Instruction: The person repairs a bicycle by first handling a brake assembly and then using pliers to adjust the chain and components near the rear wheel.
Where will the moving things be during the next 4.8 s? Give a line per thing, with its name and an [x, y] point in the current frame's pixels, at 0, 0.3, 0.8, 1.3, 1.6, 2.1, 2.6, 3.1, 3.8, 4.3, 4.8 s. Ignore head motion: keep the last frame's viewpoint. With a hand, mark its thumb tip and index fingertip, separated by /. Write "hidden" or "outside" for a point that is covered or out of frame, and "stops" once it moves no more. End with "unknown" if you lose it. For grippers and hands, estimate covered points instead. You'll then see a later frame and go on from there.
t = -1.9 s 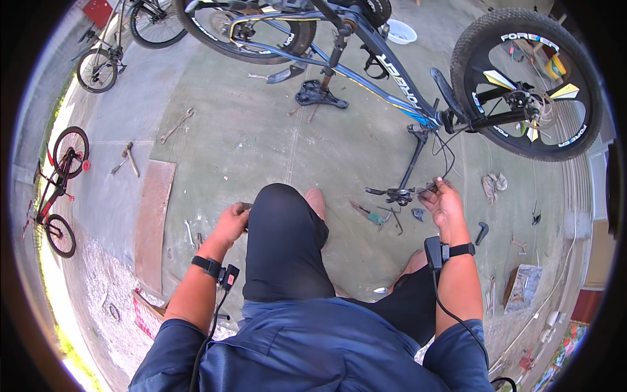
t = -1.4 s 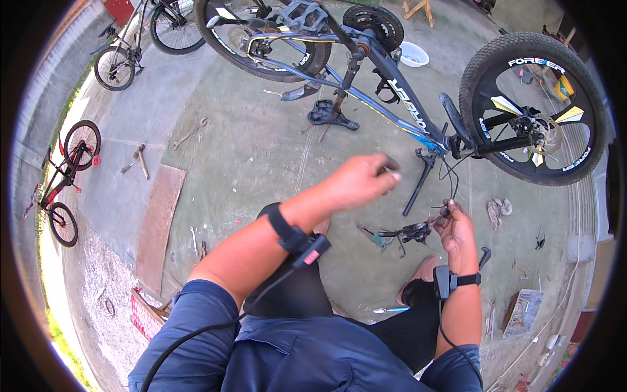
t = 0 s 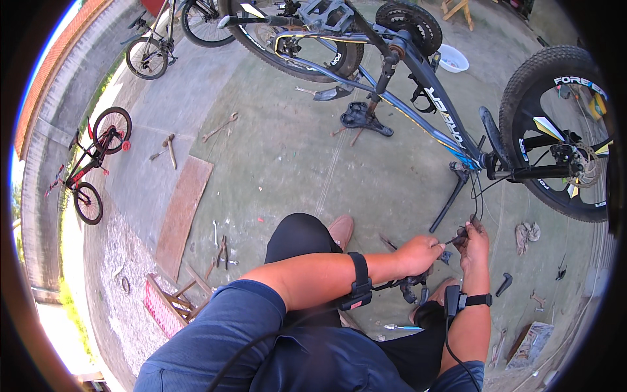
black brake and shifter lever assembly: [412, 284] [412, 285] [411, 288] [411, 293] [419, 293] [422, 278] [427, 268] [435, 258] stops
black cable housing: [481, 201] [481, 203] [481, 205] [480, 207] [482, 210] [486, 213] [487, 220] [500, 219] stops
left hand: [444, 245]/[434, 255] [445, 247]/[436, 259] [447, 252]/[438, 264] [449, 257]/[438, 266] [444, 275]/[435, 259] [428, 287]/[425, 270] [424, 285]/[428, 256] [423, 271]/[435, 241] [422, 268]/[428, 245] stops
right hand: [468, 221]/[470, 216] [471, 222]/[472, 216] [471, 228]/[472, 220] [474, 229]/[473, 222] [480, 226]/[478, 222] [480, 227]/[475, 224] [459, 237]/[450, 235] [473, 234]/[469, 236] [469, 236]/[462, 236] stops

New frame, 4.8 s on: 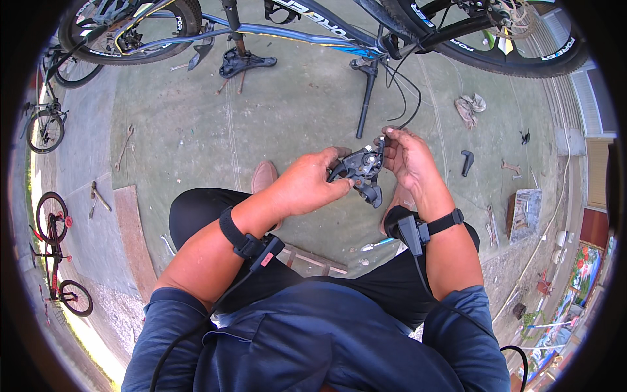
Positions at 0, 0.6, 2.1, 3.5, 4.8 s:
black brake and shifter lever assembly: [362, 171] [363, 174] [361, 140] [358, 148] [349, 154]
black cable housing: [420, 96] [420, 95] [421, 99] [418, 100] [415, 109]
left hand: [347, 183]/[346, 155] [351, 184]/[353, 161] [337, 138]/[349, 146] [340, 166]/[340, 132] [338, 163]/[333, 139]
right hand: [391, 130]/[384, 131] [392, 132]/[386, 132] [395, 122]/[381, 126] [384, 129]/[375, 121] [371, 136]/[361, 142]

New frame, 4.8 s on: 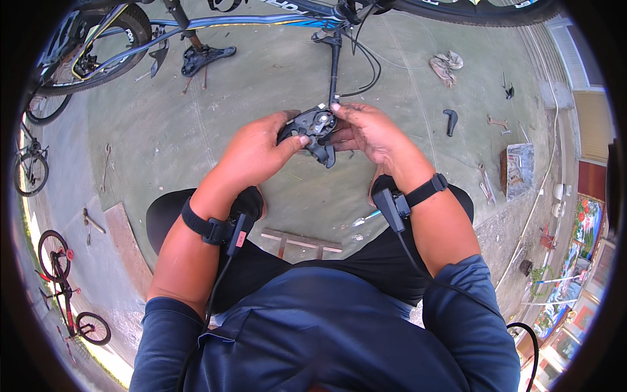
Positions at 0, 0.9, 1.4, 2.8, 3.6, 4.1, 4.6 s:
black brake and shifter lever assembly: [313, 128] [315, 114] [317, 115] [324, 112] [331, 111] [332, 120] [330, 121]
black cable housing: [379, 70] [377, 65] [378, 63] [381, 64] [374, 59] [363, 58] [363, 58]
left hand: [301, 141]/[293, 117] [301, 128]/[281, 113] [304, 134]/[287, 113] [279, 123]/[279, 113] [292, 122]/[283, 113] [311, 133]/[299, 120] [309, 133]/[300, 121]
right hand: [334, 106]/[326, 114] [342, 97]/[331, 99] [344, 96]/[334, 94] [346, 99]/[340, 92] [349, 98]/[347, 97] [349, 104]/[342, 100] [348, 104]/[341, 102]

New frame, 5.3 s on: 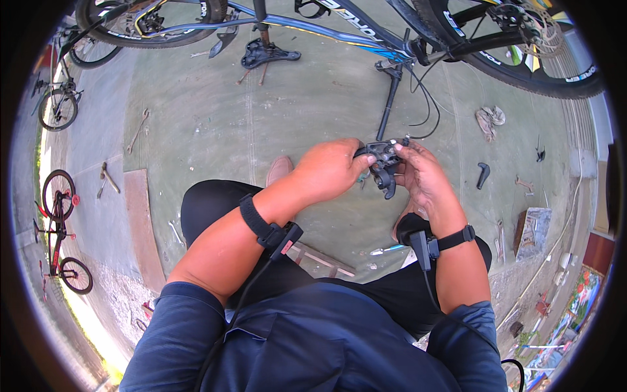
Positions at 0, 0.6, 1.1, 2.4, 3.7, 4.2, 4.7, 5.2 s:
black brake and shifter lever assembly: [383, 161] [381, 156] [382, 161] [401, 201] [356, 169] stops
black cable housing: [437, 110] [447, 122] [446, 125] [430, 131] [409, 127] stops
left hand: [370, 159]/[356, 157] [359, 151]/[343, 152] [363, 162]/[354, 148] [300, 145]/[298, 127] [300, 148]/[300, 128] [309, 148]/[309, 128] [308, 151]/[309, 129] [309, 150]/[313, 126]
right hand: [399, 145]/[392, 144] [391, 140]/[385, 144] [383, 146]/[379, 145] [400, 197]/[407, 188] [397, 187]/[398, 188] [401, 182]/[407, 187] [356, 220]/[357, 221] [345, 235]/[346, 238]

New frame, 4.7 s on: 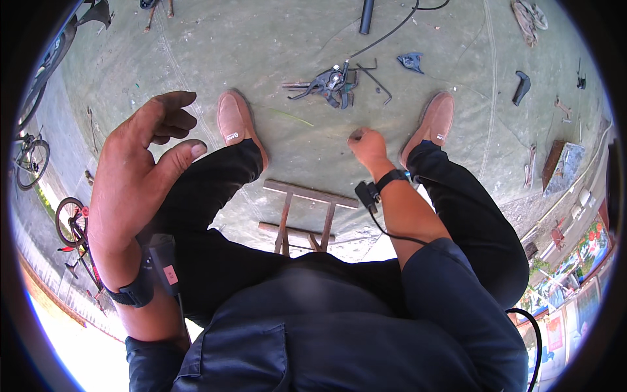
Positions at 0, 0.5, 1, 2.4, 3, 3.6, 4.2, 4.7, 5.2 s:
small dark metal part: hidden hidden hidden hidden [301, 244] [290, 255] [367, 281] [363, 276] [325, 225]
left hand: [198, 148]/[189, 99] [200, 141]/[197, 87] [207, 144]/[205, 88] [222, 141]/[228, 94] [279, 176]/[328, 205] [275, 234]/[301, 221] [255, 238]/[288, 216] [168, 370]/[195, 363] [167, 255]/[168, 246]
right hand: [352, 139]/[354, 138] [343, 155]/[344, 159] [339, 151]/[341, 156] [346, 89]/[346, 90] [314, 248]/[319, 244] [301, 273]/[294, 271] [355, 273]/[354, 273] [331, 252]/[336, 242] [289, 214]/[293, 153]

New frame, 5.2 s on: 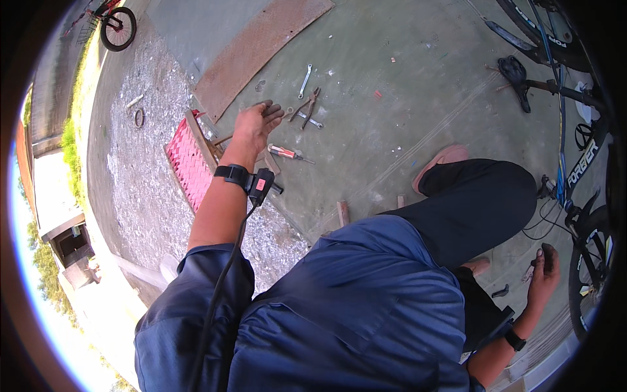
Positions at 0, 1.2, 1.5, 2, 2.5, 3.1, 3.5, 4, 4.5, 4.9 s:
small dark metal part: [546, 261] [537, 250] [552, 278] [532, 379] outside hidden hidden hidden hidden hidden
left hand: [266, 104]/[275, 102] [547, 146]/[541, 143] [564, 213]/[558, 211] [564, 338]/[558, 336] unknown
right hand: [541, 254]/[544, 246] [534, 249]/[537, 245] [552, 276]/[553, 271] [533, 380]/[534, 374] outside unknown

